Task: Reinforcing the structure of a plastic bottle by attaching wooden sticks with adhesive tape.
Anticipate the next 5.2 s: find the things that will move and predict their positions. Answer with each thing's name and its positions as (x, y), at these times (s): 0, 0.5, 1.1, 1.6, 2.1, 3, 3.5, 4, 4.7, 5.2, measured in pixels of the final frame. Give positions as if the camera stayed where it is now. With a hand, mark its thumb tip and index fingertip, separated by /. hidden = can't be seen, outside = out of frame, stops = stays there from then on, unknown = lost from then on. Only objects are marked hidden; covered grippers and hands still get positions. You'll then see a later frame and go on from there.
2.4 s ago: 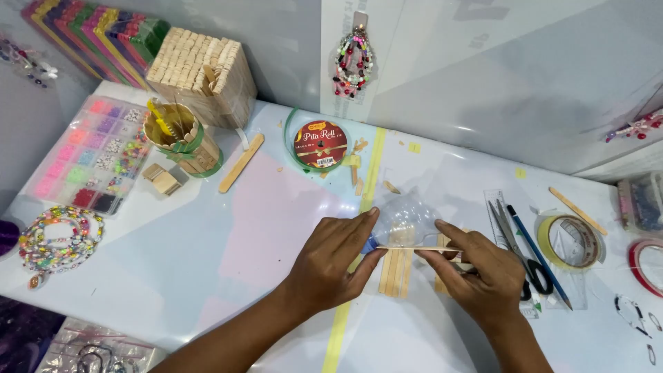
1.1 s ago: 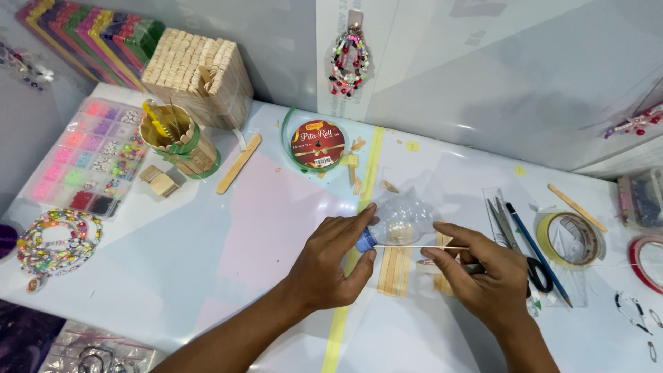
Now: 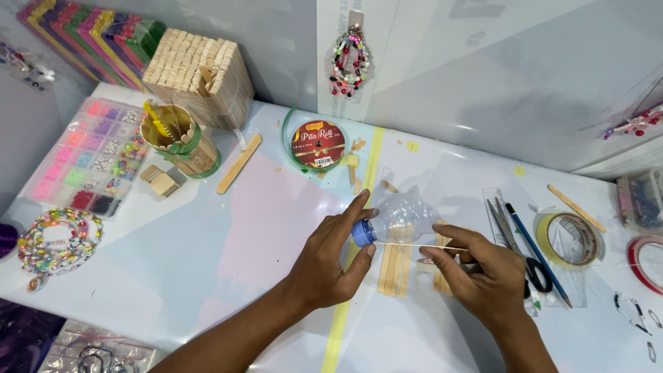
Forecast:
clear plastic bottle: (399, 218) (384, 187) (395, 200) (422, 238) (423, 250) (414, 253) (431, 238) (410, 252) (406, 258) (406, 259)
blue bottle cap: (362, 233) (354, 212) (359, 217) (375, 230) (379, 239) (356, 233) (346, 230) (337, 239) stops
wooden craft stick: (420, 246) (430, 270) (383, 279) stops
white tape roll: hidden (457, 304) (438, 290) (438, 290) (438, 290) (438, 290) (438, 290) (438, 290) hidden hidden
left hand: (372, 249)/(363, 197) (356, 221)/(358, 183) (351, 213)/(367, 194) (376, 239)/(382, 206) (380, 251)/(386, 223) (346, 205)/(342, 232) (364, 236)/(355, 210) (371, 233)/(369, 221) (369, 237)/(368, 225) (357, 226)/(367, 218)
right hand: (425, 252)/(441, 230) (433, 264)/(431, 274) (414, 251)/(417, 242) (416, 258)/(434, 211) (410, 274)/(421, 228) (394, 276)/(423, 239) (433, 255)/(444, 224) (411, 262)/(408, 230) (389, 279)/(398, 228) (393, 276)/(398, 227)

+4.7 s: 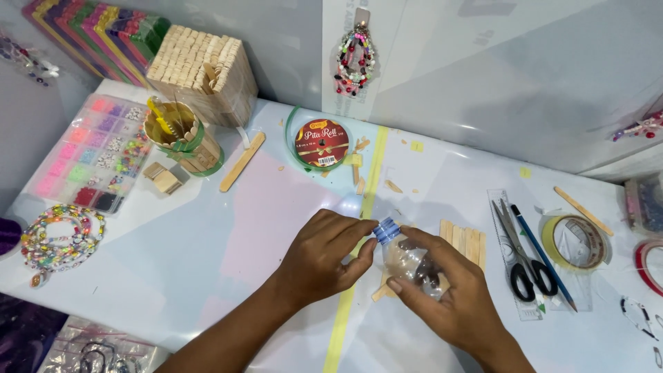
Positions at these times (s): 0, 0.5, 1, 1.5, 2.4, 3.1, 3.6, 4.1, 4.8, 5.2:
clear plastic bottle: (411, 261) (412, 263) (404, 263) (404, 261) (409, 253) (403, 251) (402, 251) (403, 250) (407, 255) (412, 262)
left hand: (374, 239)/(374, 227) (362, 229)/(372, 221) (375, 235)/(379, 226) (370, 230)/(371, 213) (374, 251)/(366, 252) (368, 243)/(369, 233) (370, 239)/(370, 229) (371, 239)/(369, 228) (368, 243)/(377, 242) (383, 256)/(391, 247)
right hand: (394, 282)/(403, 231) (398, 279)/(403, 229) (425, 256)/(391, 238) (410, 272)/(389, 238) (412, 253)/(393, 239) (401, 266)/(402, 234) (401, 262)/(407, 231) (401, 257)/(406, 233) (391, 255)/(403, 227) (394, 265)/(406, 226)

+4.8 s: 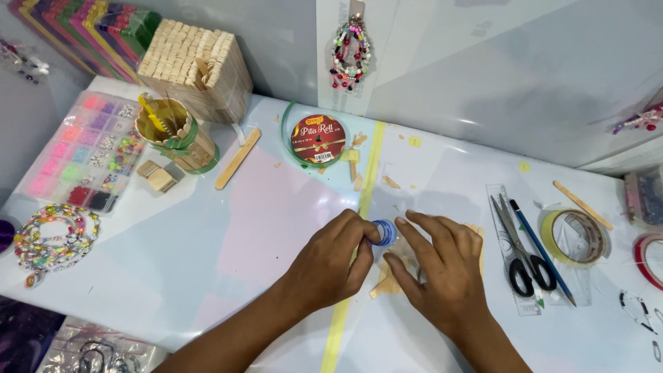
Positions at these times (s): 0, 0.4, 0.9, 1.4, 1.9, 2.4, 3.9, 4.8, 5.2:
clear plastic bottle: (403, 252) (408, 258) (368, 255) (337, 236) (340, 245) (338, 248) (358, 249) (353, 249) (357, 256)
black-handled scissors: (522, 251) (522, 251) (522, 251) (512, 228) (516, 229) (500, 228) (406, 257) (454, 208) (484, 192)
left hand: (364, 240)/(373, 239) (379, 253)/(387, 244) (374, 239)/(385, 226) (346, 226)/(360, 207) (363, 247)/(369, 225) (345, 226)/(359, 218) (360, 223)/(386, 212) (351, 222)/(381, 211) (354, 223)/(389, 221)
right hand: (388, 251)/(399, 223) (390, 262)/(402, 222) (376, 283)/(387, 235) (510, 238)/(511, 242) (512, 238)/(515, 246) (499, 238)/(501, 232) (402, 275)/(383, 238) (435, 211)/(427, 194) (468, 202)/(452, 190)

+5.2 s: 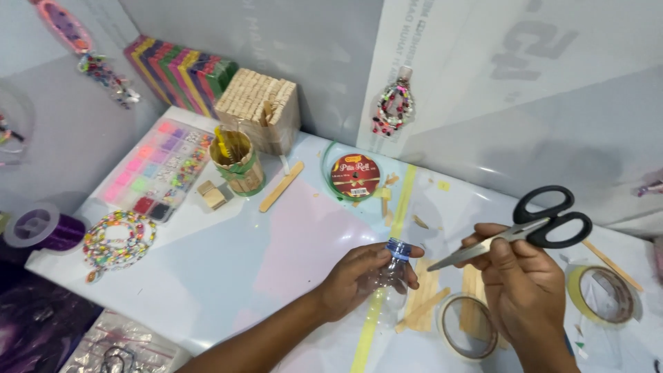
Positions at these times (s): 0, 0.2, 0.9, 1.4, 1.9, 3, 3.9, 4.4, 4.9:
clear plastic bottle: (388, 283) (396, 287) (395, 297) (388, 284) (392, 288) (386, 308) (387, 319) stops
black-handled scissors: (513, 234) (512, 242) (497, 252) (459, 244) (427, 287) (513, 305) (501, 320) (497, 313) (487, 303)
left hand: (388, 251)/(420, 253) (392, 256)/(423, 250) (400, 267)/(427, 267) (414, 294)/(416, 278) (424, 293)/(431, 269) (408, 298)/(437, 266) (409, 303)/(447, 285) (406, 306)/(443, 287) (404, 306)/(441, 286)
right hand: (496, 243)/(481, 230) (474, 255)/(466, 243) (462, 264)/(451, 254) (438, 261)/(426, 253) (426, 279)/(413, 283) (485, 311)/(484, 293) (468, 326)/(464, 310) (462, 317)/(462, 306) (463, 312)/(455, 298)

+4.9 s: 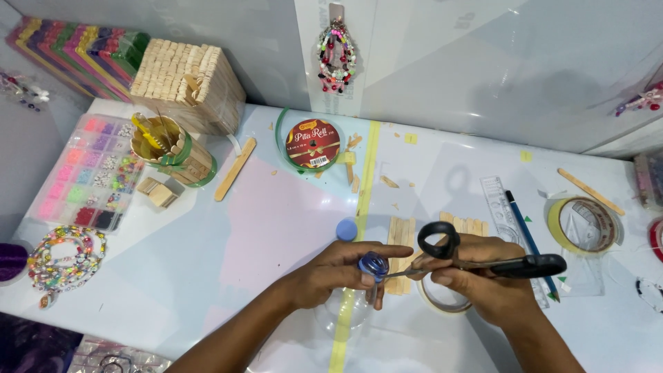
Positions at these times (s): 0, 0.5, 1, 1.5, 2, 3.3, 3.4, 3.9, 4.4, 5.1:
clear plastic bottle: (353, 300) (353, 299) (355, 296) (354, 294) (356, 286) (363, 266) (364, 266) (365, 264) (367, 263) (370, 259)
black-handled scissors: (457, 264) (455, 263) (472, 303) (462, 327) (452, 322) (450, 314) (445, 312) (439, 311) (433, 311) (435, 289)
left hand: (370, 281)/(410, 252) (372, 281)/(408, 249) (374, 282)/(409, 245) (369, 288)/(406, 244) (371, 288)/(402, 237) (371, 277)/(390, 226) (374, 279)/(389, 230) (378, 272)/(373, 257) stops
right hand: (433, 277)/(423, 263) (429, 273)/(419, 261) (448, 305)/(430, 297) (447, 321)/(424, 319) (447, 309)/(422, 311) (418, 315)/(417, 306) (412, 314)/(411, 303) (410, 310)/(405, 293) (402, 307)/(399, 291) (401, 289)/(397, 268)

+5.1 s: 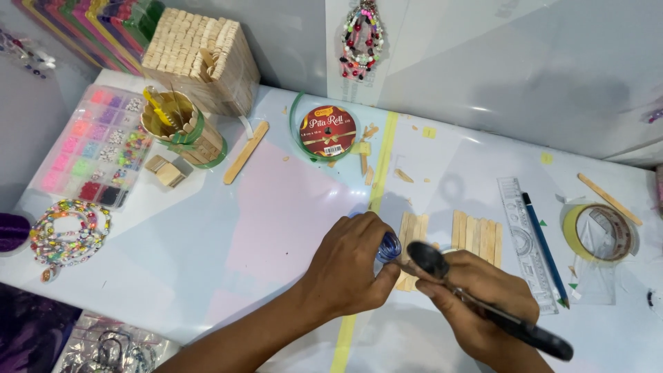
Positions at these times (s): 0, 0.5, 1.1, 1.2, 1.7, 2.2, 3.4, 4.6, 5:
clear plastic bottle: (384, 254) (381, 254) (367, 275) (367, 276) (371, 279) (377, 280) (388, 272) stops
black-handled scissors: (456, 290) (459, 302) (477, 299) (477, 299) (472, 319) (467, 338) (496, 316) (480, 322) (473, 330)
left hand: (391, 265)/(386, 249) (395, 264)/(391, 240) (372, 253)/(406, 248) (374, 253)/(407, 248) (379, 265)/(403, 260) (384, 280)/(397, 275) (411, 270)/(403, 247) (407, 265)/(403, 238) (405, 280)/(402, 243)
right hand: (419, 287)/(416, 265) (425, 296)/(429, 289) (437, 290)/(433, 287) (439, 290)/(434, 287) (443, 308)/(434, 295) (447, 337)/(428, 317) (460, 305)/(457, 296) (450, 306)/(443, 301) (444, 323)/(441, 303)

